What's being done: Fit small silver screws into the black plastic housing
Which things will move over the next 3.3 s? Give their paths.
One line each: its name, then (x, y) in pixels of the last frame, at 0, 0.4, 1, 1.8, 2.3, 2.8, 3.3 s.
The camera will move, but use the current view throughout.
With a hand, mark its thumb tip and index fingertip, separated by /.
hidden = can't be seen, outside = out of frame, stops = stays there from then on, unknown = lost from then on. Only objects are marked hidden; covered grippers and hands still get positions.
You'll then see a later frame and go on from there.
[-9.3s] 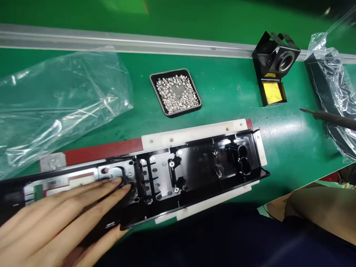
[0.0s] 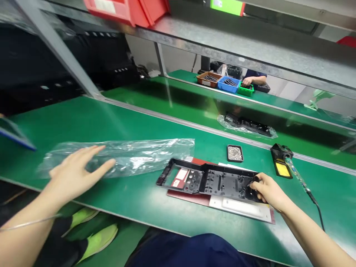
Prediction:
clear plastic bag: (120, 158) (131, 157) (120, 158) (170, 137) stops
left hand: (108, 155)/(100, 147) (145, 164)/(141, 154) (155, 170)/(152, 157) (189, 171)/(195, 162) (227, 192)/(234, 185) (225, 198)/(233, 191) (225, 210)/(233, 192)
right hand: (251, 184)/(253, 184) (250, 186)/(253, 185) (256, 185)/(260, 188) (257, 185)/(261, 186) (260, 187)/(263, 200) (239, 156)/(238, 156) (229, 157)/(231, 154)

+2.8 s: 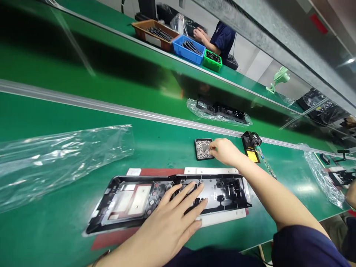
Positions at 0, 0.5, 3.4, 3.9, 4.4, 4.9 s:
left hand: (199, 218)/(208, 202) (200, 230)/(208, 204) unknown
right hand: (211, 152)/(210, 152) (199, 153)/(202, 149) unknown

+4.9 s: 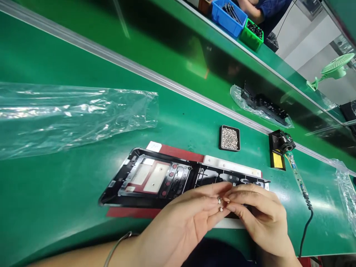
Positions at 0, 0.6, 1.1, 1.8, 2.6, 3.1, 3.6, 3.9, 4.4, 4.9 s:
bunch of small silver screws: (220, 204) (211, 207) (203, 209) hidden hidden (216, 207) (204, 209) hidden hidden hidden
left hand: (223, 198)/(229, 189) (239, 206)/(238, 213) (239, 209)/(229, 213) (224, 205)/(220, 213) unknown
right hand: (230, 202)/(224, 205) (232, 208)/(234, 200) (235, 211)/(226, 210) (251, 196)/(247, 199) (250, 187)/(247, 186) (253, 196)/(247, 192) (226, 205)/(214, 205) (224, 207)/(216, 206) (228, 182)/(225, 185) (226, 180)/(223, 183)

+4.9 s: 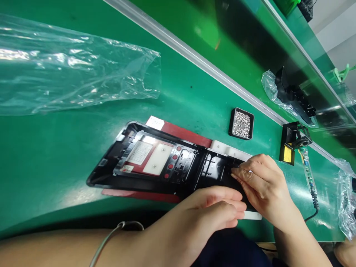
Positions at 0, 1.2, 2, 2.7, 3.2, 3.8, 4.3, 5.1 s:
bunch of small silver screws: hidden hidden hidden hidden hidden (203, 194) (204, 196) (211, 205)
left hand: (236, 199)/(239, 199) (244, 197)/(238, 188) (238, 196)/(241, 181) (243, 196)/(238, 186) (259, 201)/(260, 210) (216, 172)/(225, 167) (223, 175)/(226, 169) (226, 180)/(241, 175)
right hand: (237, 171)/(233, 174) (234, 209)/(225, 211) (233, 208)/(225, 208) (236, 201)/(232, 208) (250, 207)/(244, 210) (234, 192)/(225, 199) (234, 193)/(224, 199) (224, 210)/(213, 207)

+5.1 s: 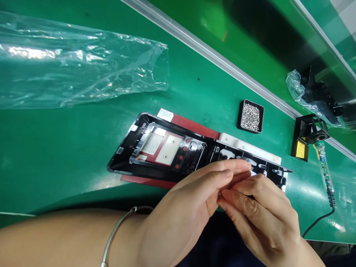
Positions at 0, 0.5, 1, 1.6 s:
bunch of small silver screws: (219, 194) (218, 189) (218, 185) (223, 177)
left hand: (234, 171)/(250, 166) (237, 179)/(253, 172) (217, 172)/(233, 165) (227, 164)/(242, 161)
right hand: (232, 200)/(222, 196) (232, 203)/(220, 197) (271, 194)/(266, 194) (269, 190)/(261, 190)

